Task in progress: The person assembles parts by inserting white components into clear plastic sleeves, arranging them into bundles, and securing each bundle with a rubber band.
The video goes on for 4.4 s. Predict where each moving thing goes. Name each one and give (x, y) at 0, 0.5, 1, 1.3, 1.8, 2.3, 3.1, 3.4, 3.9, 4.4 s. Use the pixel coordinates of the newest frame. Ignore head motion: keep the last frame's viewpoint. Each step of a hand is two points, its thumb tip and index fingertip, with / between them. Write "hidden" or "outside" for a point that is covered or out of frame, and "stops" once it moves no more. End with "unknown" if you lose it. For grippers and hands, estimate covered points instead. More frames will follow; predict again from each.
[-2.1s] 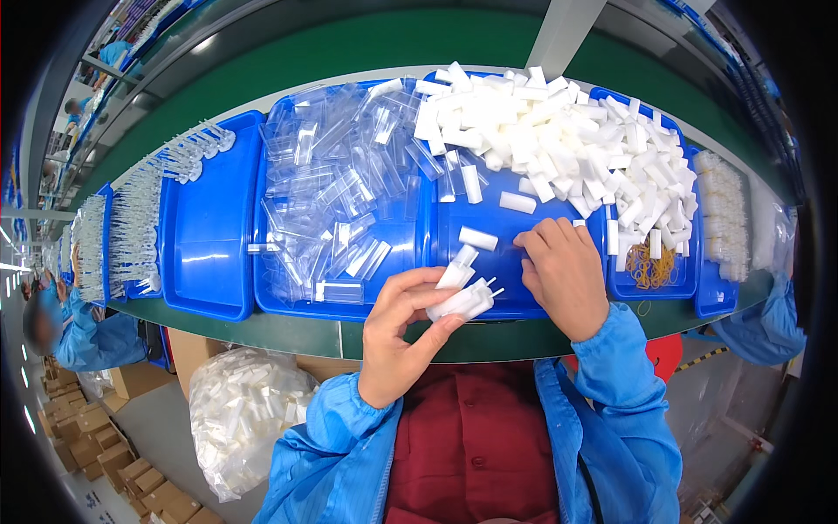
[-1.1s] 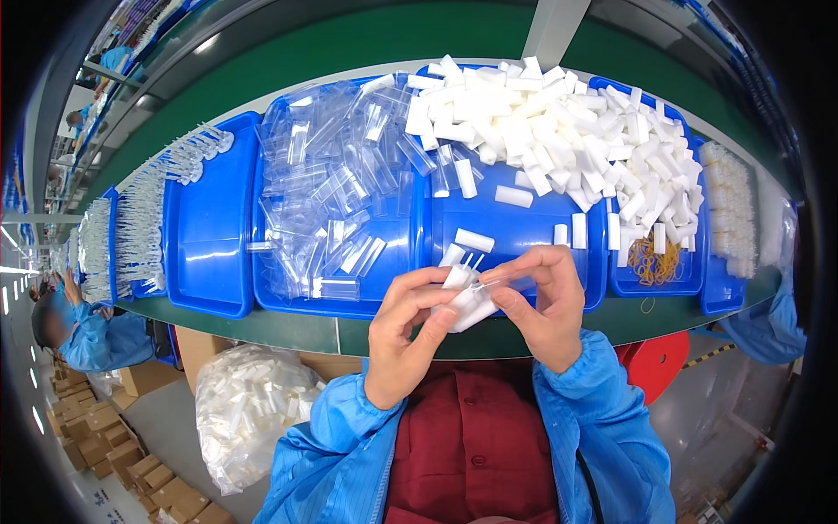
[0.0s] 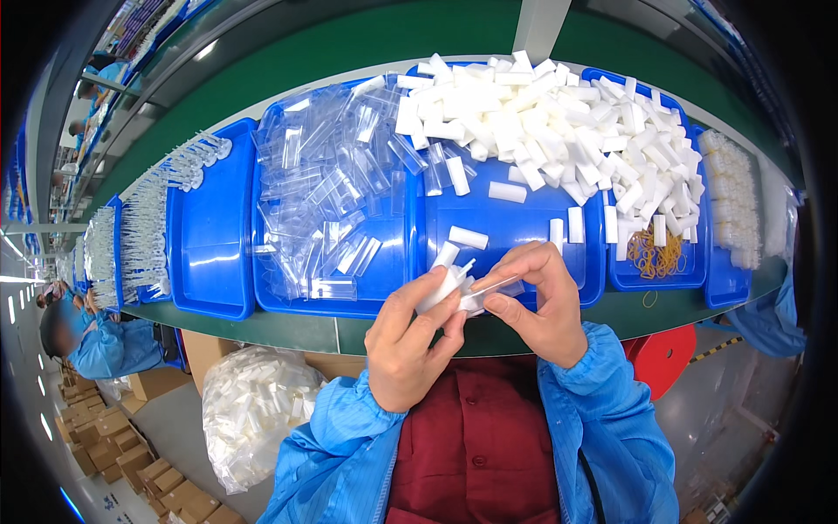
bundle of white components on a pronged holder: (452, 292) (462, 292) (473, 296) (466, 303) (441, 290) (432, 283) (445, 286) (449, 292) (452, 290) (449, 285)
clear plastic sleeve: (491, 293) (473, 302) (484, 306) (483, 321) hidden hidden hidden hidden hidden hidden
clear plastic sleeve: hidden hidden hidden hidden hidden (479, 219) (487, 265) (485, 274) (490, 286) (488, 281)
left hand: (455, 314)/(458, 290) (464, 321)/(461, 284) (451, 329)/(455, 298) (460, 330)/(455, 294) (441, 317)/(430, 291) (432, 311)/(420, 284) (440, 309)/(434, 281) (444, 311)/(440, 287) (458, 312)/(458, 294) (460, 307)/(458, 280)
right hand: (485, 302)/(498, 270) (497, 288)/(508, 257) (482, 321)/(495, 282) (482, 335)/(487, 309) (461, 192)/(440, 156) (493, 231)/(486, 203) (490, 272)/(498, 234) (484, 290)/(502, 248) (492, 297)/(506, 258) (496, 284)/(509, 250)

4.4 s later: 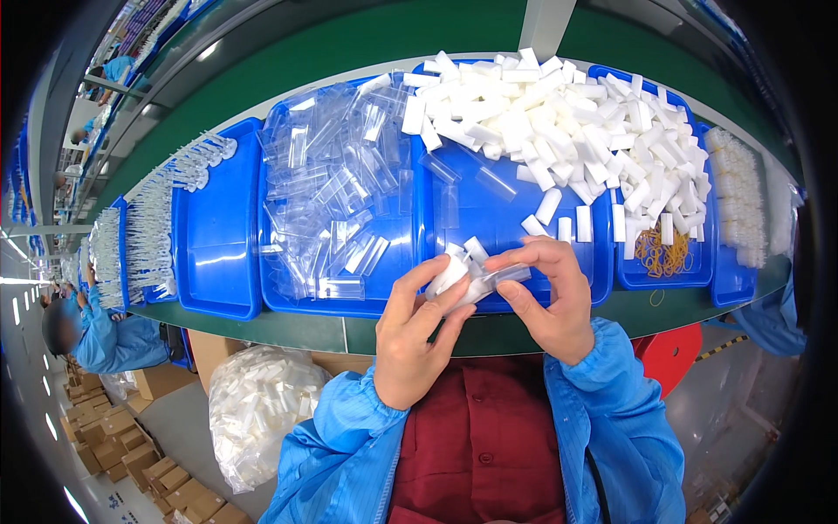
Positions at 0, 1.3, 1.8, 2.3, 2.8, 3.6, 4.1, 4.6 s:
bundle of white components on a pronged holder: (457, 284) (464, 296) (458, 305) (450, 299) (454, 296) (466, 306) (453, 300) (455, 297)
clear plastic sleeve: (496, 280) (482, 310) hidden hidden hidden hidden hidden hidden
clear plastic sleeve: (498, 182) (498, 182) (497, 182) (512, 227) (495, 266) (499, 290) (494, 292) (485, 284)
left hand: (467, 306)/(466, 279) (458, 325)/(440, 278) (454, 318)/(451, 289) (447, 313)/(442, 287) (454, 311)/(449, 284) (468, 315)/(464, 300) (461, 311)/(457, 292) (468, 317)/(461, 285)
right hand: (504, 283)/(517, 250) (494, 322)/(493, 287) (513, 212)/(508, 186) (512, 232)/(505, 188) (495, 272)/(509, 236) (491, 301)/(511, 270) (492, 300)/(512, 272) (487, 292)/(496, 264)

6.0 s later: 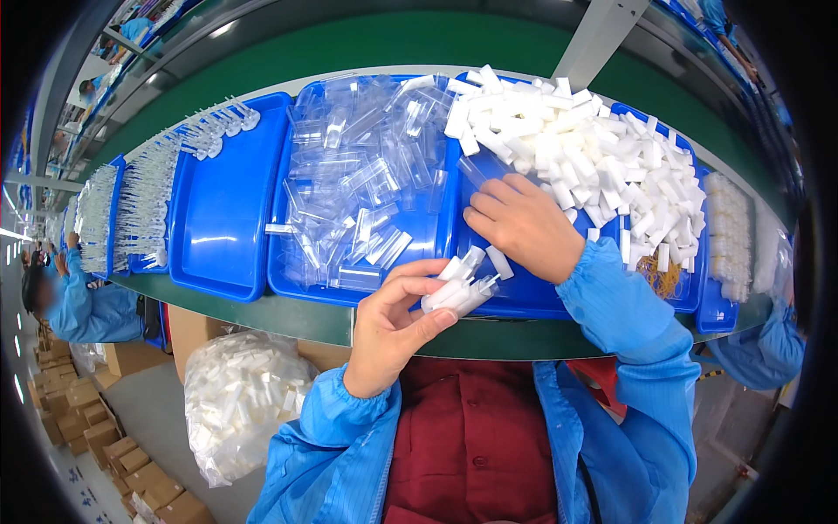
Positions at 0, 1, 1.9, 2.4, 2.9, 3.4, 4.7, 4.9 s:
bundle of white components on a pronged holder: (458, 291) (476, 301) (469, 296) (467, 292) (493, 295) (485, 296) (476, 291) (477, 291)
clear plastic sleeve: hidden (512, 283) (508, 294) (508, 294) (501, 306) (502, 314) hidden hidden
clear plastic sleeve: (473, 172) (473, 172) (473, 172) (473, 172) (473, 172) (473, 172) (531, 247) (524, 264)
left hand: (452, 313)/(450, 287) (469, 316)/(472, 296) (476, 309)/(474, 294) (480, 318)/(480, 289) (473, 325)/(481, 295) (478, 321)/(471, 276) (474, 316)/(471, 289) (473, 314)/(469, 288)
right hand: (497, 231)/(476, 212) (508, 292)/(526, 263) (506, 301)/(528, 276) (511, 301)/(523, 271) (530, 286)/(540, 262) (501, 328)/(507, 296) (536, 252)/(528, 225) (524, 271)/(524, 245)

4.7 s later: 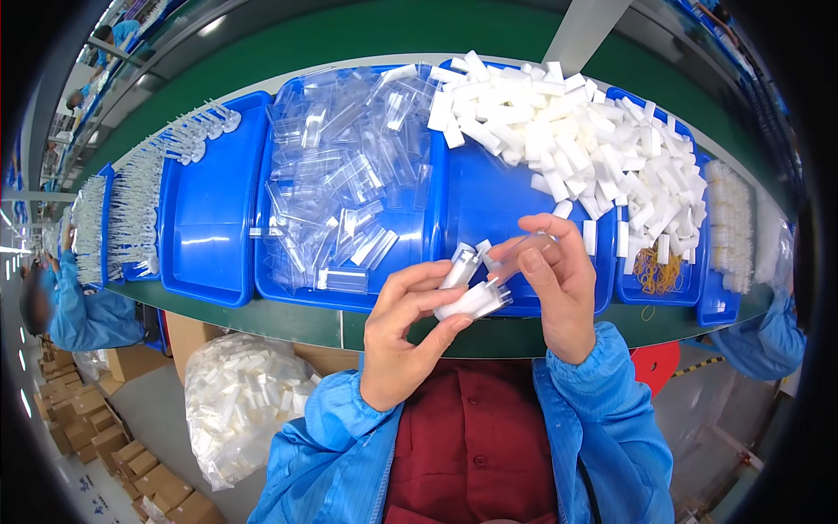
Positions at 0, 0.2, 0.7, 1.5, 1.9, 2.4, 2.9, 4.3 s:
bundle of white components on a pronged holder: (467, 291) (468, 292) (473, 302) (472, 295) (475, 294) (491, 292) (490, 293) (488, 324)
clear plastic sleeve: (521, 252) (511, 269) (509, 302) (514, 300) (504, 290) (506, 307) (503, 308) hidden
left hand: (466, 317)/(462, 289) (464, 315)/(460, 288) (467, 311)/(468, 297) (474, 319)/(481, 296) (477, 314)/(479, 285) (473, 329)/(491, 297) (463, 327)/(459, 280) (526, 347)/(523, 319)
right hand: (529, 252)/(521, 221) (517, 271)/(517, 242) (501, 308)/(519, 277) (506, 305)/(521, 280) (511, 291)/(520, 264) (512, 305)/(519, 276) (503, 318)/(510, 285) (495, 360)/(495, 293)

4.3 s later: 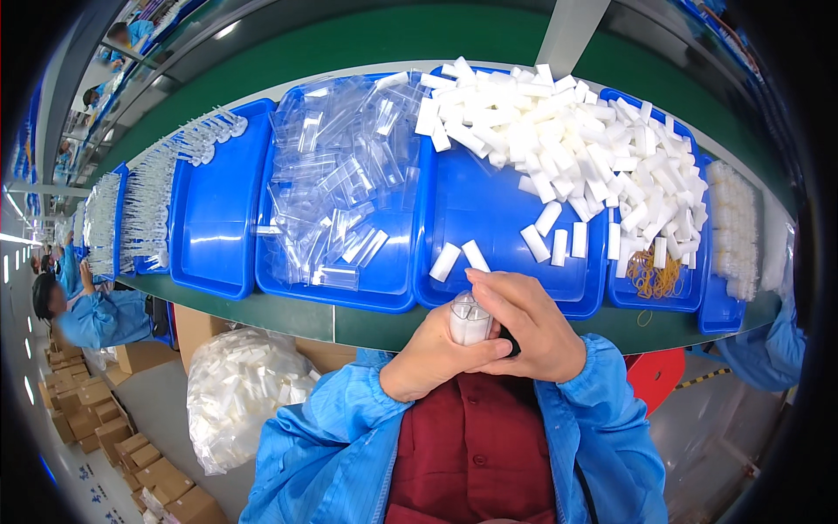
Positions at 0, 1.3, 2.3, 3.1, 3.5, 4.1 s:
bundle of white components on a pronged holder: (470, 322) (435, 302) (500, 290) (419, 284) (460, 310) (467, 290)
yellow rubber band: hidden (668, 263) (550, 288) (515, 289) (519, 285) (533, 275)
left hand: (508, 346)/(508, 318) (482, 321)/(463, 304) (541, 310)/(526, 284) (483, 288)/(458, 270) (492, 304)/(483, 287) (509, 314)/(492, 289)
right hand: (478, 359)/(473, 290) (674, 275)/(679, 272) (560, 293)/(557, 295) (567, 279)/(553, 288) (579, 266)/(569, 226) (497, 330)/(554, 198)

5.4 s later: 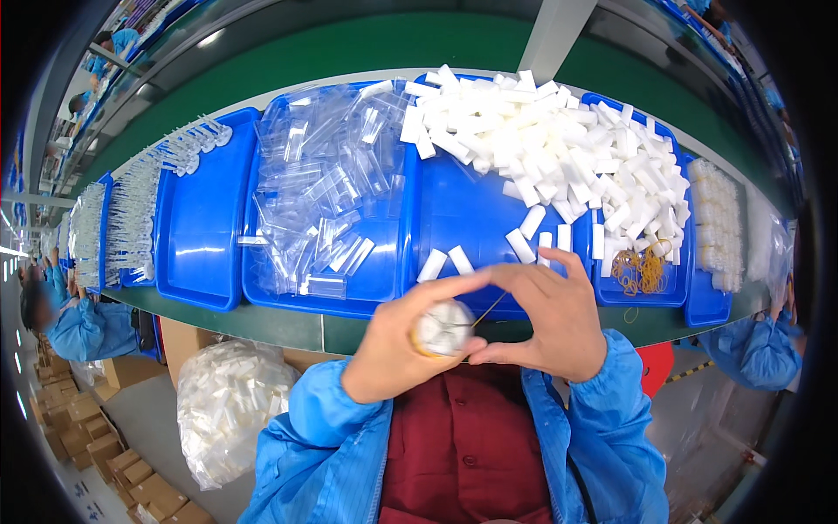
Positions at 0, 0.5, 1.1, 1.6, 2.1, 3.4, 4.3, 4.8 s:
bundle of white components on a pronged holder: (443, 329) (419, 304) (469, 321) (471, 319) (466, 317) (482, 312) (485, 323) (492, 327)
yellow rubber band: (452, 338) (452, 318) (449, 323) (463, 333) (461, 331) (496, 320) (495, 327) (501, 331)
left hand: (478, 348)/(472, 261) (469, 338)/(457, 266) (498, 341)/(475, 253) (503, 339)/(482, 267) (505, 339)/(487, 281) (480, 337)/(462, 262) (470, 348)/(481, 285) (469, 343)/(483, 287)
right hand: (473, 350)/(496, 276) (558, 334)/(492, 232) (463, 347)/(463, 296) (483, 329)/(468, 287) (492, 311)/(469, 287) (476, 346)/(494, 284) (480, 357)/(488, 304) (490, 351)/(505, 300)

